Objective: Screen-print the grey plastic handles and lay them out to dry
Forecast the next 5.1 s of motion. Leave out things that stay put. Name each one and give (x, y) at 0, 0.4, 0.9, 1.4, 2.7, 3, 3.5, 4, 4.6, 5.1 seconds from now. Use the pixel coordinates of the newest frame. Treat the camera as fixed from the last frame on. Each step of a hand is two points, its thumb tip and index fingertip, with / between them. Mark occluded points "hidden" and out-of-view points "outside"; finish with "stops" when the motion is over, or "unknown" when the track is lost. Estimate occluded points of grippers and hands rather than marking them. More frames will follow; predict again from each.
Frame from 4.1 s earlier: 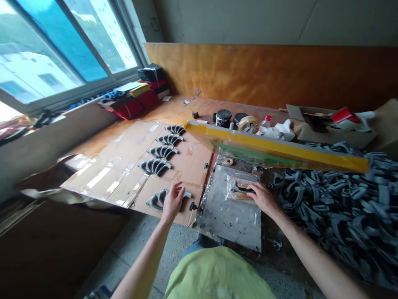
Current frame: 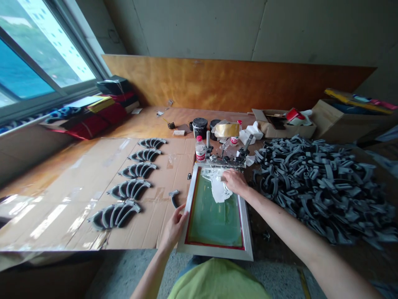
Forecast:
screen-printing frame with green mesh: (216, 209) (216, 209) (216, 210) (224, 164) (222, 155) (225, 154) (217, 210) (216, 209) (216, 210) (220, 205)
small squeegee: (225, 177) (231, 189) (226, 178) (229, 151) (229, 151) (229, 151) (229, 151) (224, 186) (227, 198) (225, 162)
grey curved plastic handle: hidden hidden hidden (228, 193) hidden (169, 201) stops
grey curved plastic handle: hidden hidden hidden hidden (248, 182) (222, 192) hidden hidden hidden hidden
left hand: (187, 211)/(187, 206) (187, 212)/(187, 207) (187, 211)/(185, 205) (171, 158)/(183, 162) unknown
right hand: (225, 180)/(224, 180) (234, 192)/(230, 196) (225, 184)/(220, 179) (241, 179)/(241, 176) (249, 186)/(250, 180) (225, 196)/(222, 195) (235, 169)/(234, 158) (229, 189)/(225, 190) (231, 196)/(224, 198) (236, 158)/(235, 148)

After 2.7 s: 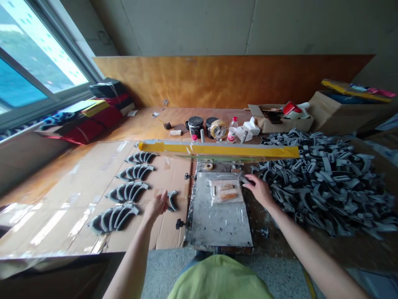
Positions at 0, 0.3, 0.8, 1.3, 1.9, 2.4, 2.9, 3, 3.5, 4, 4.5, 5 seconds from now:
screen-printing frame with green mesh: (218, 153) (219, 152) (214, 209) (213, 208) (213, 208) (213, 204) (215, 151) (215, 151) (215, 151) (215, 151) (218, 156) (213, 209)
small squeegee: (220, 149) (220, 149) (220, 149) (218, 185) (221, 196) (218, 160) stops
grey curved plastic handle: (244, 179) (218, 191) hidden hidden hidden hidden (224, 190) (221, 190) (153, 209) (164, 206) (161, 206) (157, 206)
grey curved plastic handle: hidden hidden hidden hidden hidden hidden hidden hidden hidden (246, 187) (218, 190) hidden
right hand: (246, 183)/(247, 177) (222, 195)/(220, 193) (231, 167)/(229, 156) (226, 187)/(222, 189) (228, 194)/(221, 197) (231, 156)/(230, 145) (229, 192)/(228, 184) (225, 196)/(225, 194) (282, 192)/(277, 194) (248, 189)/(245, 187) (221, 194)/(221, 194) (233, 168)/(232, 157)

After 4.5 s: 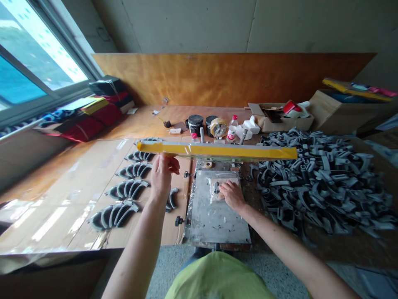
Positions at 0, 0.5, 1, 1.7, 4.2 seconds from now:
screen-printing frame with green mesh: (216, 153) (212, 206) (211, 205) (211, 208) (214, 204)
small squeegee: (217, 158) (217, 158) (219, 186) (218, 174) (220, 156)
left hand: (166, 151)/(174, 160) (182, 202)/(181, 195) (186, 204)/(184, 199) (185, 204)/(182, 197) (170, 187)/(179, 187)
right hand: (220, 192)/(220, 191) (232, 166)/(231, 155) (229, 188)/(223, 192) (221, 178)/(216, 175) unknown

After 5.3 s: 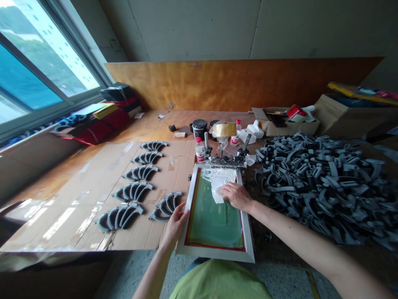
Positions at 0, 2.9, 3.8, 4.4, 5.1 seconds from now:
screen-printing frame with green mesh: (216, 211) (219, 209) (216, 212) (217, 213) (233, 154)
small squeegee: (221, 192) (224, 161) (228, 187) (224, 165) hidden
left hand: (190, 209)/(187, 204) (176, 193)/(183, 193) (189, 210)/(188, 203) (184, 204)/(184, 197) (180, 172)/(185, 170)
right hand: (228, 193)/(222, 195) (245, 175)/(243, 170) (231, 190)/(227, 194) (225, 169)/(220, 157) (234, 196)/(231, 190)

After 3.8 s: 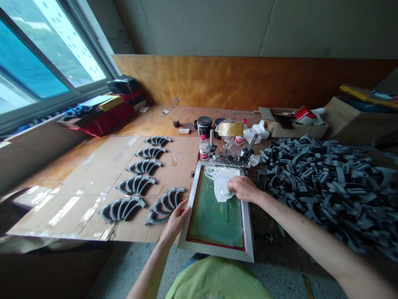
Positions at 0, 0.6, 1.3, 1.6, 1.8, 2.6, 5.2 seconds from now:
screen-printing frame with green mesh: (218, 210) (218, 212) (239, 153) stops
small squeegee: (231, 187) (228, 164) hidden hidden hidden hidden (231, 155)
grey curved plastic handle: hidden hidden (230, 192) (221, 197) (184, 217) (150, 232) (184, 191)
left hand: (191, 206)/(189, 200) (187, 201)/(187, 194) (185, 168)/(189, 167) (208, 208)/(214, 213) (184, 214)/(192, 224) (151, 228)/(160, 237) (187, 147)/(183, 143)
right hand: (234, 190)/(230, 194) (229, 169)/(225, 156) (236, 195)/(234, 189) (224, 203)/(223, 203) (195, 224)/(193, 221) (170, 203)/(174, 202) unknown

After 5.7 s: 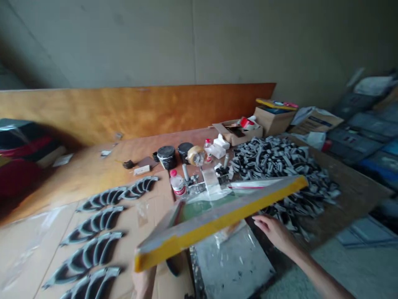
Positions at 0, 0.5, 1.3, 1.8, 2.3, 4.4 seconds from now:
screen-printing frame with green mesh: (218, 212) (218, 212) (218, 212) (218, 212) (226, 246) (216, 200)
grey curved plastic handle: (171, 266) (171, 260) (173, 277) (175, 293) stops
grey curved plastic handle: hidden (255, 192) (252, 206) (233, 229) hidden (238, 233)
left hand: (156, 239)/(150, 241) (175, 269)/(171, 283) unknown
right hand: (258, 223)/(252, 222) (256, 202)/(250, 201) (243, 208)/(239, 204) (227, 226)/(220, 219) (236, 203)/(230, 202) unknown

